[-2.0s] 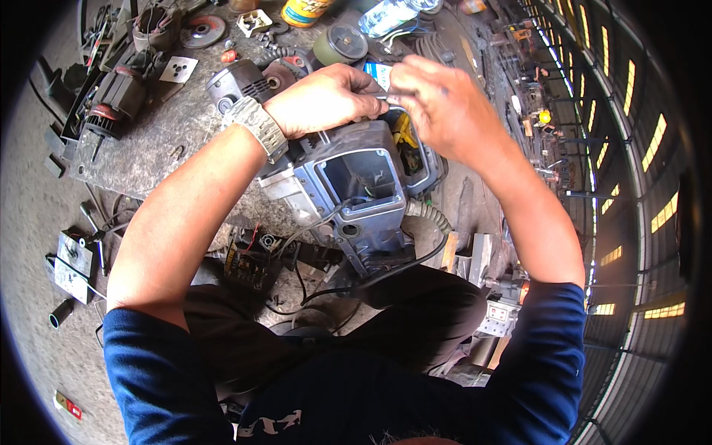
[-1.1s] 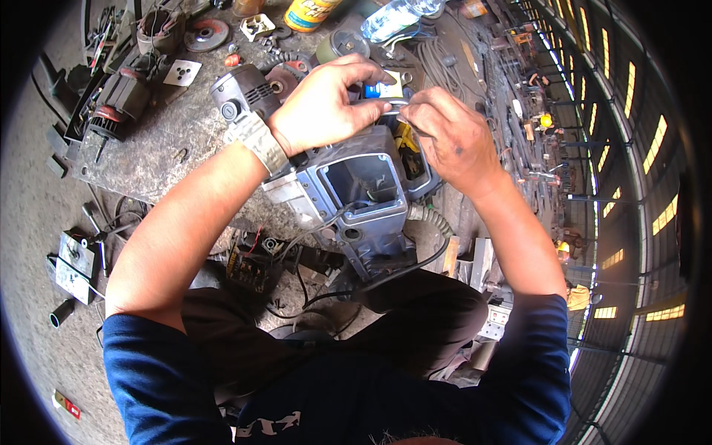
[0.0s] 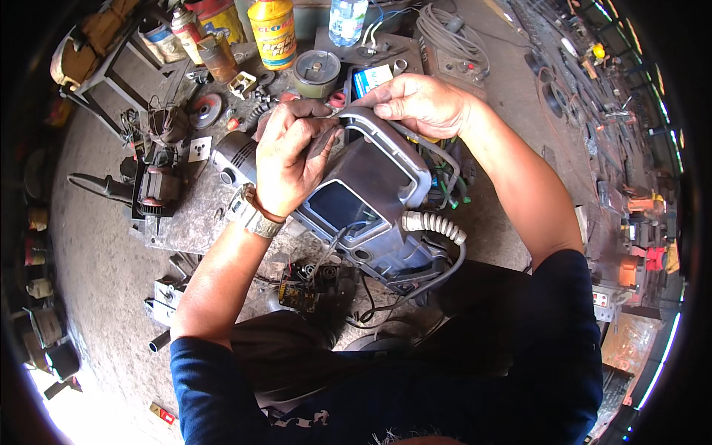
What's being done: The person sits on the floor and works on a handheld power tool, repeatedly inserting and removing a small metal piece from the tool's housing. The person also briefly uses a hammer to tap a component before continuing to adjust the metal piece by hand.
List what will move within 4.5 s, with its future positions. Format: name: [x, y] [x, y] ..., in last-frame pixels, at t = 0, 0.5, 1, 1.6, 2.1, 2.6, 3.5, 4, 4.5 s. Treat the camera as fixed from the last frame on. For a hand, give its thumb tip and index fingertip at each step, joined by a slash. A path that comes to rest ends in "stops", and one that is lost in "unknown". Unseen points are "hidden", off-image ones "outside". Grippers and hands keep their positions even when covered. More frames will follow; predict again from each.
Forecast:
small flat metal blade: [327, 133] [325, 133] [324, 130] [319, 126] [318, 127] [319, 133] [321, 145] [312, 132] [307, 94]
left hand: [330, 129]/[331, 118] [340, 132]/[332, 123] [337, 128]/[336, 117] [336, 122]/[333, 112] [333, 121]/[330, 112] [331, 123]/[335, 114] [335, 126]/[334, 123] [333, 124]/[333, 117] [326, 102]/[334, 100]
right hand: [370, 109]/[348, 112] [370, 108]/[352, 108] [366, 104]/[360, 109] [354, 107]/[349, 111] [351, 102]/[347, 108] [366, 109]/[350, 108] [352, 105]/[347, 112] [359, 109]/[355, 112] [374, 84]/[367, 83]

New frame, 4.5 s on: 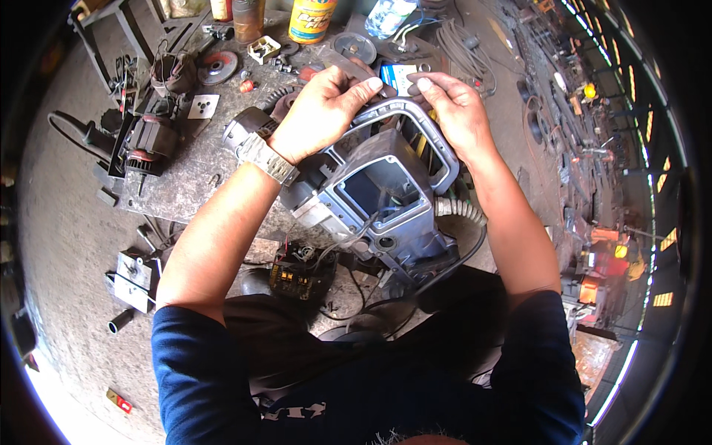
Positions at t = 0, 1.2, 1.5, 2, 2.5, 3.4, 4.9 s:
small flat metal blade: [356, 71] [435, 70] [441, 72] [444, 88] [444, 108] [440, 104] [434, 104]
left hand: [376, 85]/[379, 85] [390, 85]/[404, 97] [400, 86]/[399, 103] [393, 89]/[402, 95] stops
right hand: [418, 81]/[407, 78] [427, 66]/[430, 60] [439, 63]/[437, 60] [435, 86]/[437, 80] [430, 113]/[420, 104] [430, 105]/[415, 100] [421, 112]/[417, 99]

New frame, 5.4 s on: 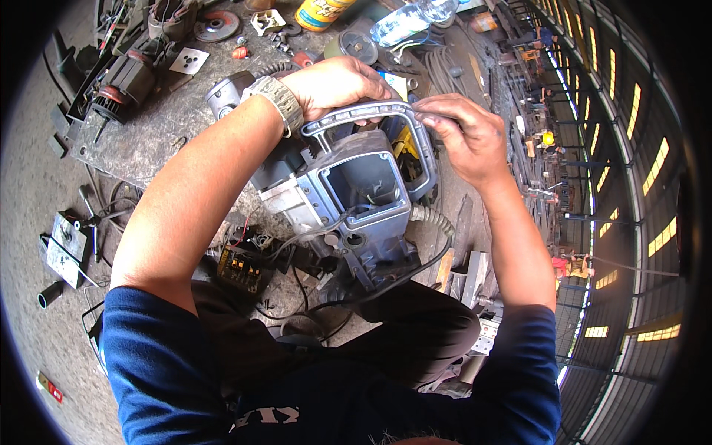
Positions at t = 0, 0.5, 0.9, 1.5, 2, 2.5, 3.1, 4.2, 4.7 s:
small flat metal blade: [437, 116] [433, 114] [445, 104] [450, 243] [352, 310] [282, 272] [326, 280] hidden hidden
hammer with metal handle: hidden hidden hidden hidden hidden hidden [434, 302] [414, 294] hidden
left hand: [389, 96]/[393, 102] [390, 95]/[393, 102] [388, 87]/[388, 92] [429, 219]/[425, 222] [323, 280]/[334, 280] [275, 255]/[276, 254] [332, 264]/[331, 261] unknown
right hand: [425, 119]/[423, 110] [422, 118]/[417, 108] [449, 101]/[440, 92] [479, 244]/[478, 229] [367, 318]/[350, 322] [362, 326]/[353, 326] [375, 326]/[377, 327] [397, 307]/[404, 295] [371, 303]/[374, 295]

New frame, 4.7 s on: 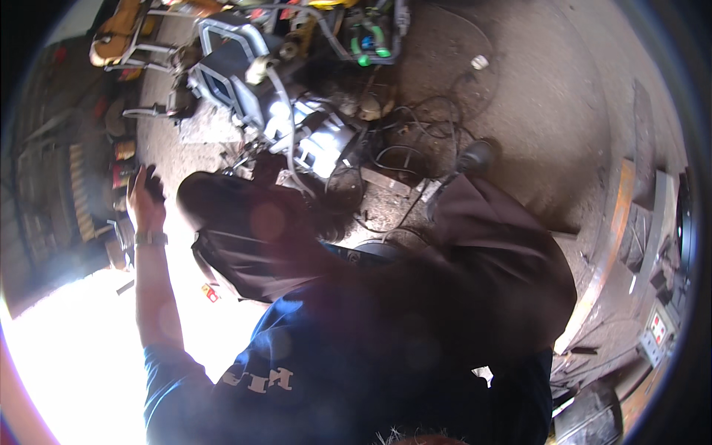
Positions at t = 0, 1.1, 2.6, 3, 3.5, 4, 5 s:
small flat metal blade: hidden [240, 146] [234, 140] [236, 141] [221, 147] [188, 154] [243, 42]
hammer with metal handle: hidden hidden [233, 134] [233, 140] [240, 121] [210, 119] [210, 119]
left hand: [143, 169]/[145, 167] [241, 144]/[247, 143] [236, 140]/[243, 136] [237, 143]/[244, 139] [219, 151]/[222, 139] [177, 157]/[176, 145] [206, 83]/[215, 83]
right hand: [525, 235]/[532, 225] [454, 104]/[496, 1] [249, 150]/[230, 124] [249, 149]/[233, 124] [237, 127]/[236, 96] [188, 156]/[193, 147] [222, 53]/[230, 56]

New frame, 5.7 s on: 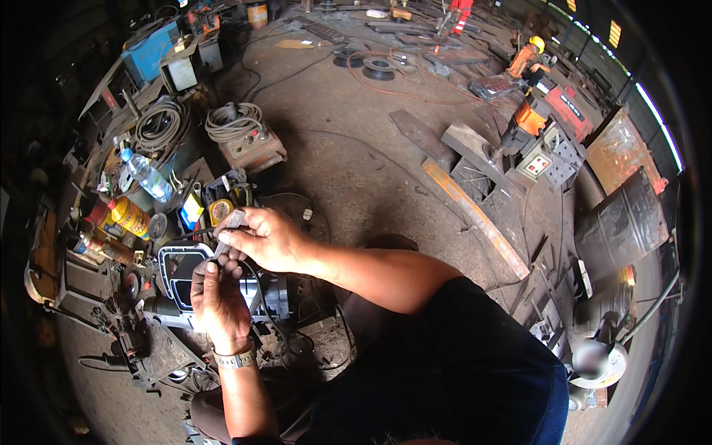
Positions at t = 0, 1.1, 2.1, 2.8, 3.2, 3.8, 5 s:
grey power tool housing with loop handle: [211, 284] [211, 284] [211, 284] [238, 274] stops
small flat metal blade: [228, 231] [239, 264] [198, 269] [167, 232] [155, 235] [154, 245] [152, 257]
left hand: [206, 265]/[211, 262] [211, 279]/[217, 275] [177, 298]/[180, 294] [181, 260]/[174, 249] [182, 268]/[174, 253] [185, 261]/[176, 251] [181, 262]/[175, 252]
right hand: [223, 236]/[217, 238] [241, 273]/[233, 262] [197, 274]/[187, 274] [168, 241]/[163, 235] [155, 240]/[152, 239] [158, 250]/[153, 246] [155, 259]/[146, 258]

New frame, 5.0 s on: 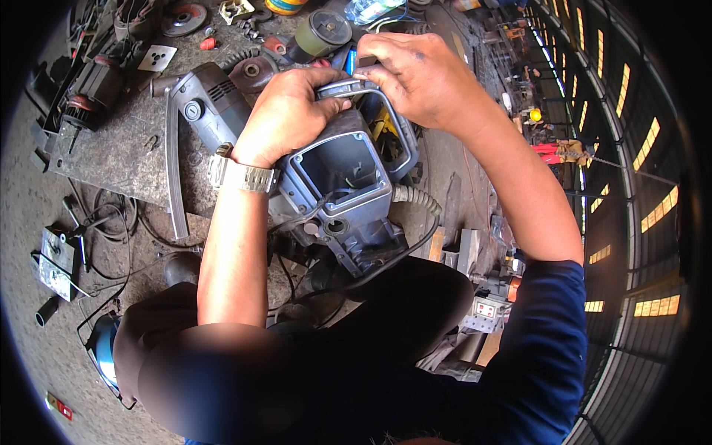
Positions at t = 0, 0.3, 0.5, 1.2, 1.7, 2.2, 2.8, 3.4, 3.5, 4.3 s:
small flat metal blade: [367, 67] [365, 86] [368, 81] [419, 67] [413, 97] [400, 97] [402, 96] [389, 102] [386, 100] [376, 66]
right hand: [363, 71]/[357, 52] [372, 92]/[356, 78] [372, 88]/[365, 72] [403, 69]/[393, 59] [397, 102]/[394, 87] [399, 109]/[387, 94] [396, 98]/[390, 89] [392, 108]/[381, 96] [389, 106]/[377, 94] [371, 73]/[363, 58]

